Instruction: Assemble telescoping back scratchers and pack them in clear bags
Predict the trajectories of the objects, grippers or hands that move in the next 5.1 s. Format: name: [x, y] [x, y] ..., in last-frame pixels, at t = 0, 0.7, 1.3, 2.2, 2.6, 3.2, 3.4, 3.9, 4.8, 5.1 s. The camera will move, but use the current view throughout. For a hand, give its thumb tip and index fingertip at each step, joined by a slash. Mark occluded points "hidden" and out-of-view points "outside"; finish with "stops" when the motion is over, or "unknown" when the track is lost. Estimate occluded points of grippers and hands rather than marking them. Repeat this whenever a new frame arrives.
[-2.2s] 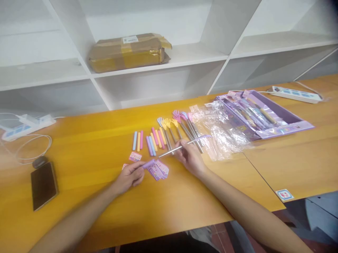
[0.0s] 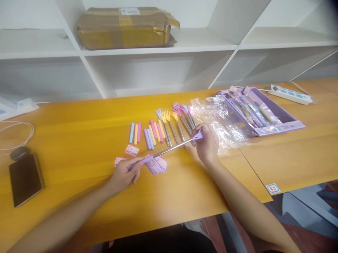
purple handle grip: [142, 162] [141, 163] [143, 164] [143, 167] [144, 168] [137, 159] [126, 148] [103, 119] [71, 107] [1, 92]
telescoping metal rod with purple claw: [177, 146] [173, 149] [167, 154] [164, 158] [164, 159] [164, 149] [162, 141] [150, 112] [140, 102] [157, 81]
left hand: [141, 163]/[148, 158] [141, 164]/[148, 157] [142, 165]/[150, 159] [144, 167]/[151, 163] [144, 169]/[152, 164] [139, 160]/[145, 158] [130, 148]/[136, 149] [121, 123]/[129, 112] [94, 107]/[101, 112] [34, 92]/[42, 97]
right hand: [203, 126]/[197, 131] [193, 131]/[189, 139] [182, 140]/[178, 147] [174, 148]/[172, 153] [174, 150]/[171, 155] [173, 148]/[171, 139] [176, 138]/[169, 130] [172, 112]/[161, 110] [173, 101]/[166, 103] [238, 71]/[240, 76]

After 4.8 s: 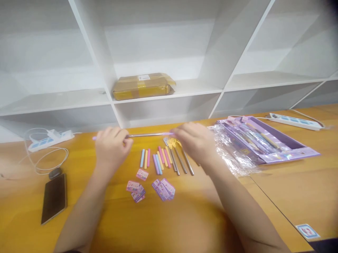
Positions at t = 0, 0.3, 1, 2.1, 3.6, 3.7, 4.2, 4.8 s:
purple handle grip: [110, 138] [74, 130] [79, 126] [83, 126] [127, 143] stops
telescoping metal rod with purple claw: [152, 134] [164, 120] [170, 116] [173, 117] [159, 140] [159, 141] [160, 142] [161, 145]
left hand: [123, 137]/[126, 141] [89, 129]/[91, 131] [95, 127]/[93, 128] [98, 126]/[99, 124] [137, 143]/[148, 138] [137, 143]/[149, 139] [143, 144]/[151, 140] [144, 147]/[153, 142]
right hand: [174, 134]/[170, 135] [224, 111]/[228, 114] [241, 110]/[239, 108] [246, 113]/[242, 111] [173, 139]/[162, 141] [173, 139]/[162, 141] [171, 144]/[166, 142] [170, 148]/[165, 145]

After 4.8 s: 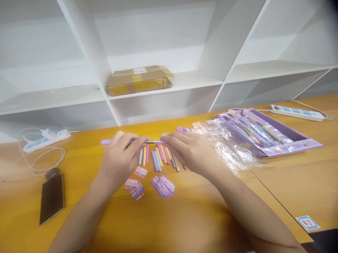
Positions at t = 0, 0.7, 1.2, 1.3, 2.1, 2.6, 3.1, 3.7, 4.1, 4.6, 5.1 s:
purple handle grip: [120, 142] [114, 143] [148, 103] [166, 83] [98, 135] [42, 127] [65, 123] [65, 126] [69, 124] [85, 126] [127, 140]
telescoping metal rod with purple claw: [157, 142] [154, 146] [197, 103] [210, 95] [153, 132] [157, 113] [164, 112] [163, 113] [167, 112] [165, 114] [157, 137]
left hand: [140, 145]/[149, 140] [134, 148]/[142, 147] [83, 129]/[86, 133] [61, 126]/[70, 129] [119, 139]/[128, 136] [73, 127]/[74, 129] [84, 126]/[78, 127] [85, 127]/[78, 130] [86, 125]/[86, 124] [107, 127]/[108, 124] [142, 139]/[145, 138]
right hand: [167, 145]/[163, 142] [164, 148]/[162, 148] [213, 112]/[202, 111] [235, 104]/[227, 104] [186, 132]/[180, 132] [226, 109]/[220, 110] [238, 107]/[233, 106] [237, 108]/[233, 107] [246, 107]/[241, 105] [218, 110]/[210, 110] [174, 136]/[164, 136]

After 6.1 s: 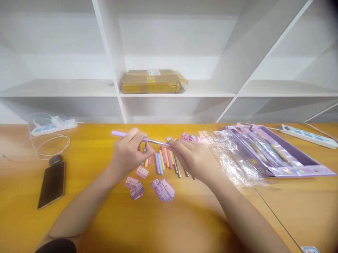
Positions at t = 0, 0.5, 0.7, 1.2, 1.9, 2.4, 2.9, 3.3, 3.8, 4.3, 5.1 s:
purple handle grip: [129, 136] [129, 137] [128, 135] [111, 125] [82, 114] [89, 114] [95, 116] [90, 115] [84, 114] [80, 115] [126, 132]
telescoping metal rod with purple claw: [163, 144] [159, 144] [159, 142] [164, 128] [179, 113] [185, 113] [187, 115] [189, 115] [187, 114] [190, 114] [174, 128]
left hand: [144, 143]/[147, 142] [143, 144]/[148, 144] [142, 143]/[147, 144] [122, 128]/[126, 130] [96, 119]/[94, 117] [104, 117]/[101, 119] [109, 119]/[107, 121] [108, 119]/[107, 119] [101, 115]/[104, 115] [99, 115]/[101, 114] [141, 132]/[143, 130]
right hand: [177, 148]/[169, 145] [180, 149]/[168, 145] [181, 148]/[168, 144] [208, 133]/[192, 129] [265, 115]/[259, 114] [272, 114]/[262, 112] [272, 115]/[261, 115] [280, 115]/[269, 116] [284, 115]/[271, 116] [294, 115]/[278, 115] [213, 132]/[195, 125]

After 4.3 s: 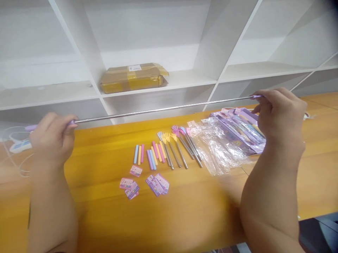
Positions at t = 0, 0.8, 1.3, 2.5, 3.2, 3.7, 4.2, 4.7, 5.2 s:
purple handle grip: [51, 126] [108, 137] [131, 147] [146, 205] [147, 209] [148, 209] [148, 209] [146, 205] [146, 204]
telescoping metal rod with purple claw: [169, 108] [158, 125] [155, 137] [152, 174] [159, 176] [161, 178] [162, 179] [162, 174] [151, 170]
clear plastic bag: hidden hidden hidden hidden hidden [222, 153] [220, 154] [188, 157] [123, 203]
left hand: [74, 123]/[77, 121] [124, 133]/[126, 131] [139, 149]/[143, 147] [151, 196]/[150, 197] [156, 199]/[158, 196] [156, 200]/[159, 196] [156, 200]/[158, 198] [154, 194]/[162, 188] [149, 187]/[154, 187]
right hand: [260, 97]/[249, 99] [195, 123]/[178, 118] [174, 134]/[162, 134] [225, 143]/[233, 141] [233, 131]/[233, 133] [216, 139]/[222, 145] [214, 142]/[226, 148] [189, 153]/[187, 154] [157, 192]/[151, 189]

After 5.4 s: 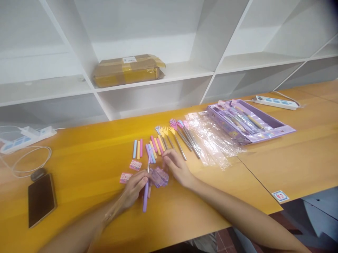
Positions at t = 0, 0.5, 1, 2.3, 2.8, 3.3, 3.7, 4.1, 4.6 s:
purple handle grip: [146, 197] [161, 179] [182, 184] [180, 177] [175, 176] [173, 171] [169, 177] [167, 171] [155, 172]
telescoping metal rod with purple claw: [149, 163] [170, 152] [160, 180] [160, 175] [155, 175] [151, 171] [145, 177] [142, 169] [128, 167]
clear plastic bag: [119, 204] [108, 213] [102, 201] [124, 176] [125, 176] [121, 175] [122, 177] [122, 167] [123, 166]
left hand: [147, 177]/[153, 185] [146, 183]/[155, 194] [139, 171]/[147, 166] [152, 177]/[156, 174] [152, 178]/[157, 175] [146, 173]/[150, 176] [151, 178]/[156, 185] [144, 173]/[147, 180] [144, 172]/[145, 179]
right hand: [164, 159]/[162, 159] [172, 151]/[167, 157] [164, 180]/[166, 190] [161, 174]/[158, 169] [158, 176]/[154, 163] [164, 169]/[168, 176] [158, 176]/[160, 183] [163, 172]/[161, 174] [160, 177]/[158, 172]

